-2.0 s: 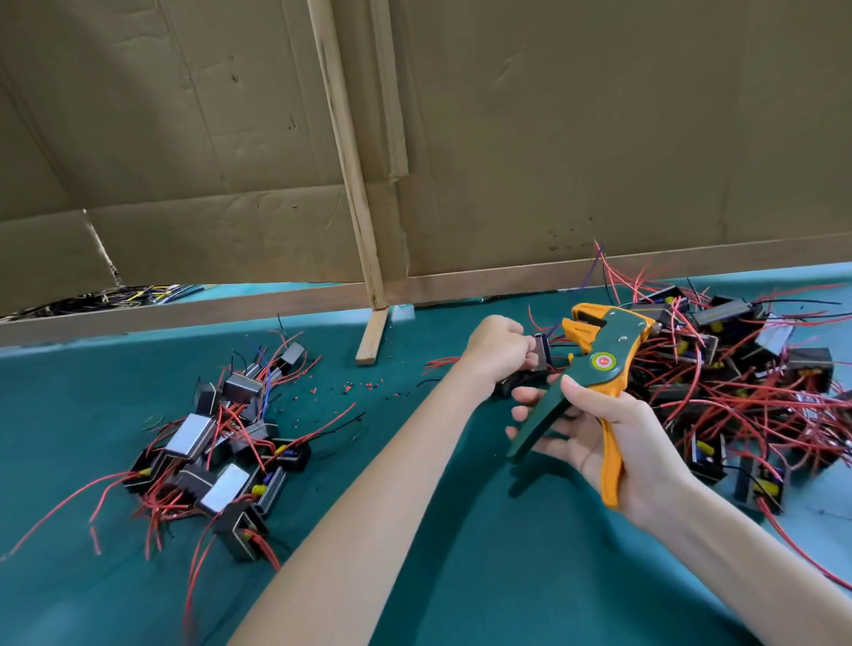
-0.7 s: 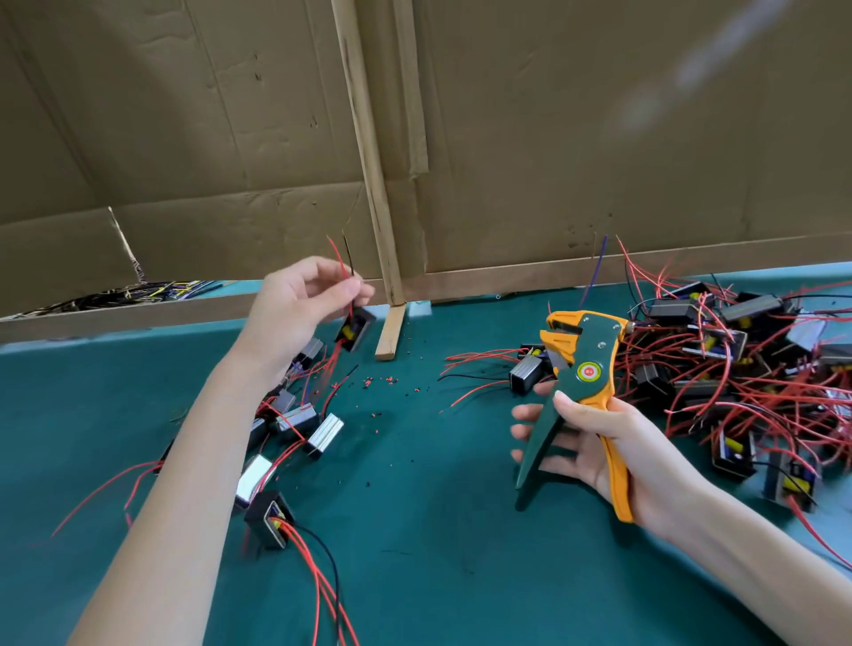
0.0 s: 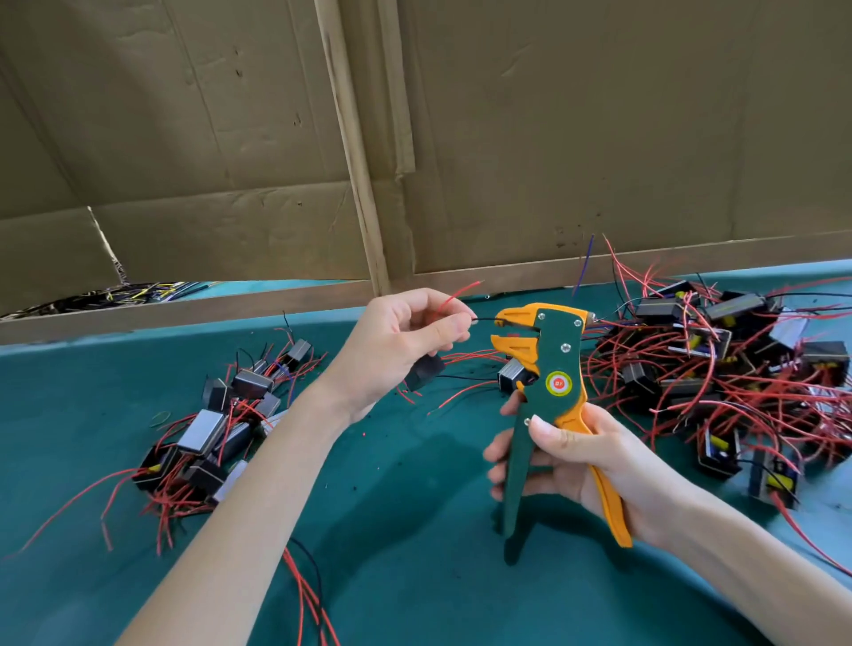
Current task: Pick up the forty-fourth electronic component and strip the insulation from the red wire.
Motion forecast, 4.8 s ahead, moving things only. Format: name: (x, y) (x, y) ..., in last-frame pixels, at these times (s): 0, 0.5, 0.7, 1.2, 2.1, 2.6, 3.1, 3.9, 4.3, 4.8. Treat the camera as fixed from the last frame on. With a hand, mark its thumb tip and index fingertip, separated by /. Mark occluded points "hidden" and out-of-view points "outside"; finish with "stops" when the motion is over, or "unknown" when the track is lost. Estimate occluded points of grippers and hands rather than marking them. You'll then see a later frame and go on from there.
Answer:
green and orange wire stripper: (556, 394) (558, 404) (558, 405) (560, 412) (574, 396) (560, 411) (559, 414) (578, 404) (601, 368) (609, 368)
black component with red and black wires: (423, 372) (429, 383) (426, 383) (417, 386) (416, 372) (406, 382) (404, 386) (427, 401) (472, 357) (554, 352)
left hand: (466, 321)/(472, 323) (490, 340)/(484, 344) (479, 341)/(483, 347) (474, 346)/(476, 357) (461, 327)/(482, 330) (477, 338)/(476, 348) (479, 341)/(481, 352) (476, 351)/(479, 358) (464, 299)/(467, 297) (502, 320)/(479, 315)
right hand: (521, 426)/(496, 415) (507, 478)/(497, 423) (506, 478)/(496, 424) (500, 472)/(513, 457) (514, 437)/(513, 432) (504, 460)/(502, 447) (504, 463)/(501, 450) (509, 437)/(532, 455) (560, 386)/(547, 388) (563, 379)/(557, 382)

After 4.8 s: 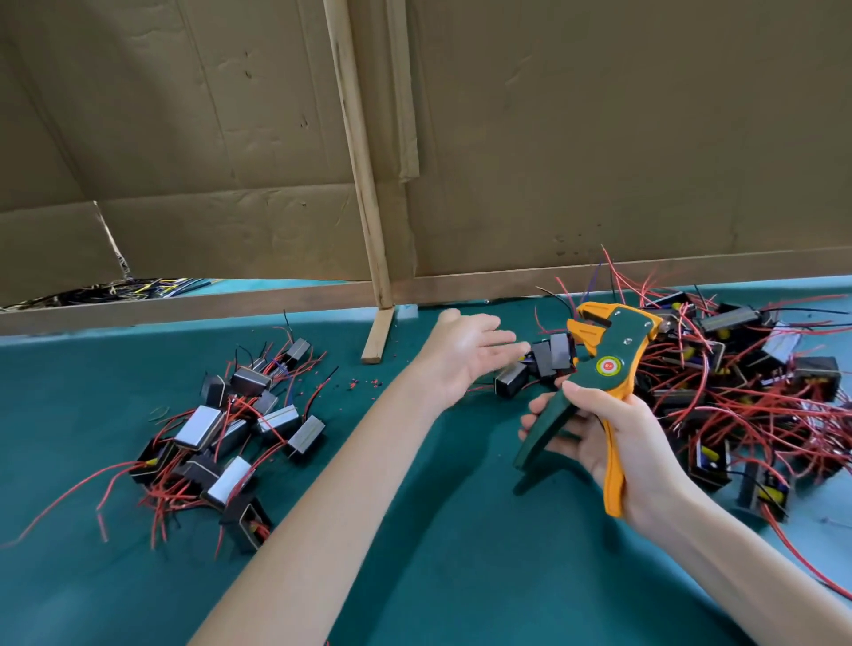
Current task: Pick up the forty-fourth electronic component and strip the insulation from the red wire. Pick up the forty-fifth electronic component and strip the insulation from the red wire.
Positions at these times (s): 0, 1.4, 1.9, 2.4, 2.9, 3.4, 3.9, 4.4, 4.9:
green and orange wire stripper: (603, 377) (584, 387) (584, 389) (581, 389) (580, 390) (570, 392) (556, 401) (553, 411) (555, 423)
black component with red and black wires: (306, 436) (406, 418) (412, 429) (411, 428) (418, 413) (432, 388) (427, 387) (419, 390) (403, 391)
left hand: (500, 327)/(478, 320) (415, 413)/(409, 391) (419, 399)/(407, 390) (433, 400)/(431, 396) (429, 377)/(445, 378) (452, 351)/(451, 345) (470, 341)/(471, 340) (474, 347)/(478, 350) (468, 356)/(473, 360)
right hand: (557, 387)/(552, 389) (541, 402)/(536, 406) (540, 403)/(536, 406) (539, 405)/(534, 406) (537, 404)/(532, 406) (531, 417)/(522, 423) (511, 443)/(499, 423) (506, 458)/(495, 435) (492, 468)/(515, 472)

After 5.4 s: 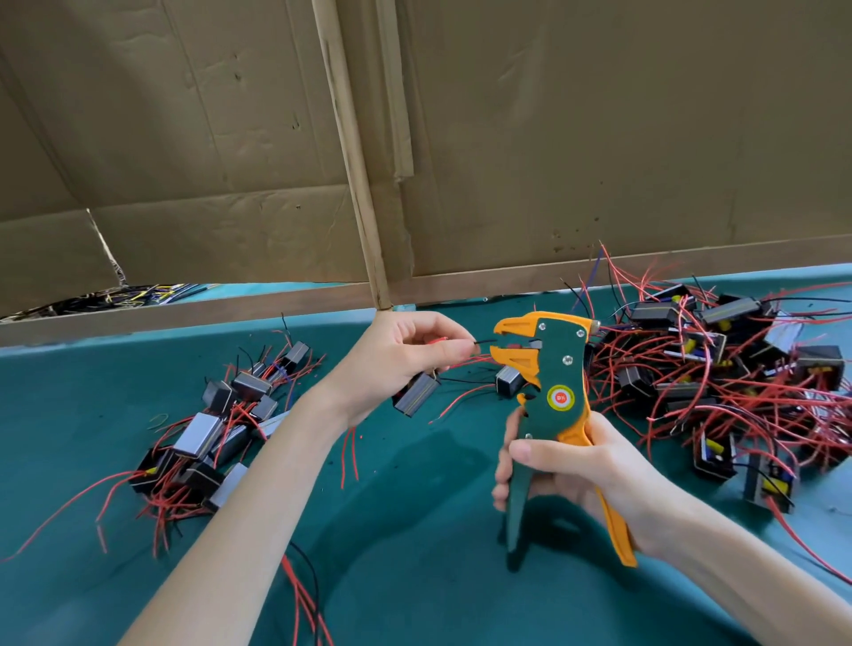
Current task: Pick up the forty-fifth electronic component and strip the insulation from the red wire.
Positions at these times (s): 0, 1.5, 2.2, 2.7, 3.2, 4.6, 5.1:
green and orange wire stripper: (556, 408) (551, 409) (554, 408) (553, 412) (553, 417) (600, 375) (575, 388)
black component with red and black wires: (414, 393) (423, 377) (428, 374) (434, 382) (427, 386) (534, 351) (526, 358)
left hand: (472, 348)/(475, 354) (450, 327)/(464, 342) (468, 334)/(476, 337) (478, 340)/(481, 346) (481, 347)/(481, 356) (517, 343)/(511, 322) (296, 434)/(273, 409)
right hand: (502, 460)/(501, 448) (498, 445)/(497, 443) (503, 450)/(496, 441) (505, 454)/(493, 444) (501, 453)/(501, 453) (560, 394)/(548, 386) (538, 415)/(525, 405)

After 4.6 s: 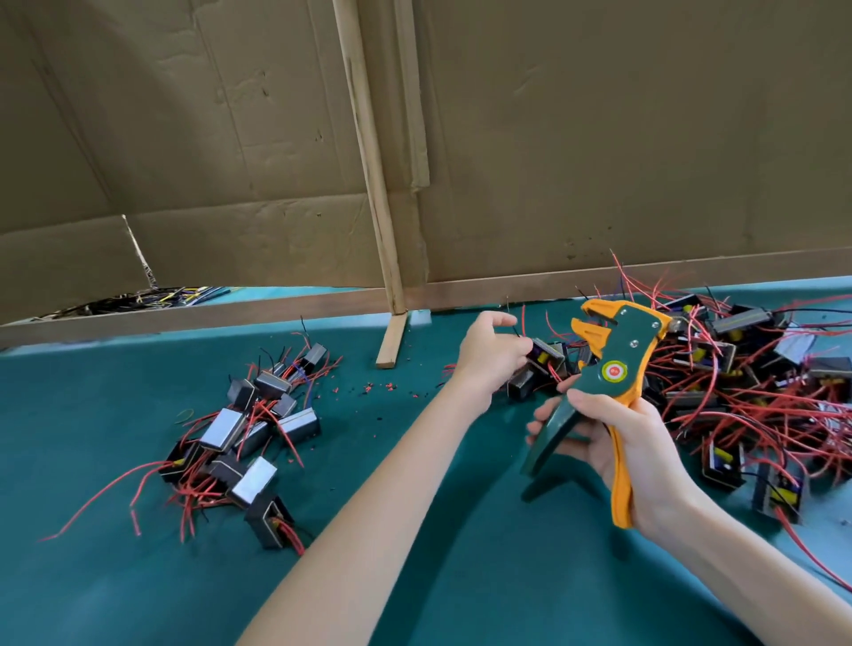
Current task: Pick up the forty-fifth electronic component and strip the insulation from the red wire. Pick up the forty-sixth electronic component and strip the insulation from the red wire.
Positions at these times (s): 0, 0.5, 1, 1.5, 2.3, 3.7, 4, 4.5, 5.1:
green and orange wire stripper: (607, 381) (582, 393) (586, 393) (586, 394) (583, 395) (564, 417) (561, 424) (564, 429) (575, 407)
black component with red, black and blue wires: (298, 425) (291, 429) (408, 390) (452, 426) (446, 420) (427, 392) (418, 392) (405, 398) (414, 383)
left hand: (527, 349)/(522, 328) (313, 431)/(292, 406) (410, 403)/(408, 386) (472, 410)/(456, 393) (420, 379)/(429, 383) (493, 352)/(492, 360) (482, 362)/(481, 368) (481, 364)/(477, 373) (468, 345)/(490, 342)
right hand: (567, 399)/(556, 391) (546, 418)/(533, 409) (547, 415)/(536, 409) (547, 417)/(535, 412) (544, 418)/(533, 412) (521, 456)/(506, 436) (514, 466)/(510, 449) (507, 467)/(521, 475) (521, 440)/(519, 436)

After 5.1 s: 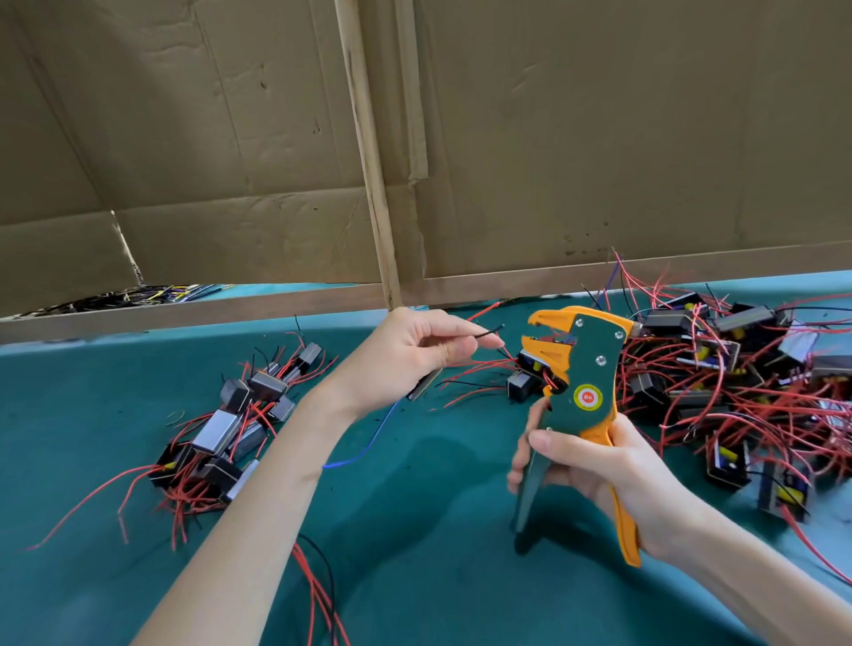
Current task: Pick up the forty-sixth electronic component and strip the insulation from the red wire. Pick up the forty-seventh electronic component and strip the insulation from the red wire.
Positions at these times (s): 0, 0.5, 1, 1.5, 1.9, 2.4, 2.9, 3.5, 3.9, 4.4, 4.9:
green and orange wire stripper: (583, 406) (570, 420) (564, 434) (568, 436) (571, 409) (663, 371) (622, 375) (637, 368) (635, 371) (606, 384) (578, 401)
black component with red, black and blue wires: (425, 382) (413, 393) (402, 396) (406, 400) (422, 393) (551, 383) hidden hidden hidden hidden hidden
black component with long red wires: (264, 524) (264, 524) (264, 524) (264, 524) (264, 524) (264, 524) (264, 524) (270, 526) (407, 415) (413, 433) (420, 450)
left hand: (472, 343)/(494, 340) (497, 353)/(502, 357) (482, 370)/(486, 379) (484, 369)/(490, 376) (459, 350)/(463, 361) (499, 366)/(498, 367) (526, 432)/(552, 380) (258, 547)/(271, 483) (408, 436)/(406, 416) (440, 439)/(451, 435) (414, 405)/(424, 389)
right hand: (528, 441)/(526, 437) (514, 463)/(512, 450) (516, 476)/(517, 469) (498, 484)/(523, 485) (513, 447)/(517, 439) (602, 375)/(600, 378) (573, 392)/(561, 390) (584, 370)/(577, 386) (581, 374)/(579, 382) (557, 402)/(548, 403) (528, 428)/(518, 427)

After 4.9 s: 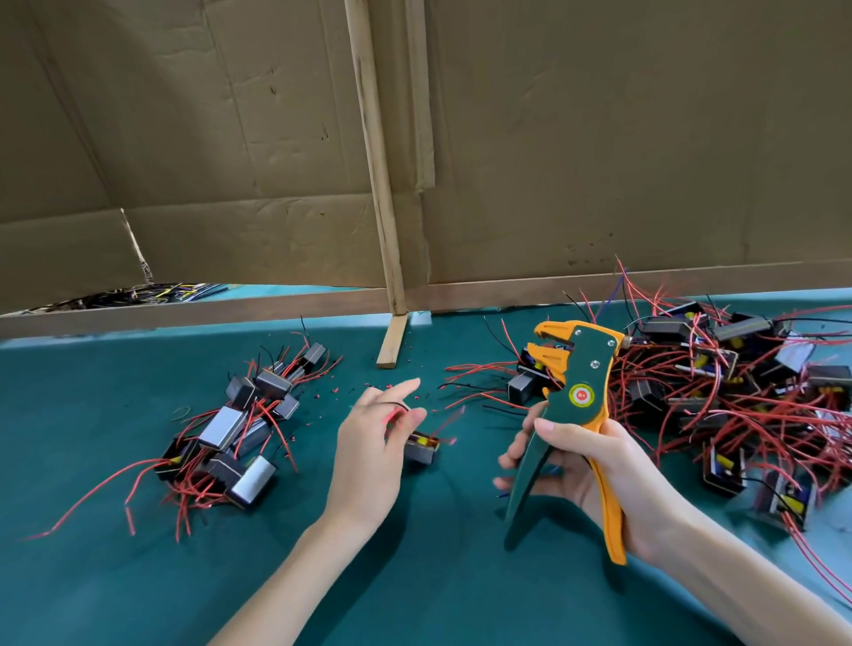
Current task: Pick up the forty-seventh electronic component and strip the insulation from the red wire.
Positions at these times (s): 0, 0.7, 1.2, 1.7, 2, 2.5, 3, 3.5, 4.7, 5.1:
green and orange wire stripper: (578, 405) (549, 429) (539, 454) (537, 461) (533, 465) (543, 458) (556, 417) (532, 422) (531, 447) (531, 449)
black component with long red wires: (422, 449) (397, 478) hidden hidden hidden (391, 470) (409, 472) (406, 465) (402, 469) (403, 471)
left hand: (417, 406)/(426, 390) (441, 390)/(451, 381) (449, 409)/(455, 413) (447, 415)/(457, 421) (447, 413)/(454, 421) (415, 400)/(420, 402) (400, 412)/(434, 389) (408, 411)/(422, 389) (434, 394)/(441, 398) (439, 397)/(450, 400)
right hand: (528, 431)/(518, 430) (510, 478)/(497, 472) (500, 503)/(490, 499) (495, 510)/(489, 503) (489, 513)/(495, 512) (479, 497)/(513, 527) (530, 446)/(521, 432) (518, 450)/(497, 429) (496, 512)/(488, 490) (495, 513)/(479, 487)

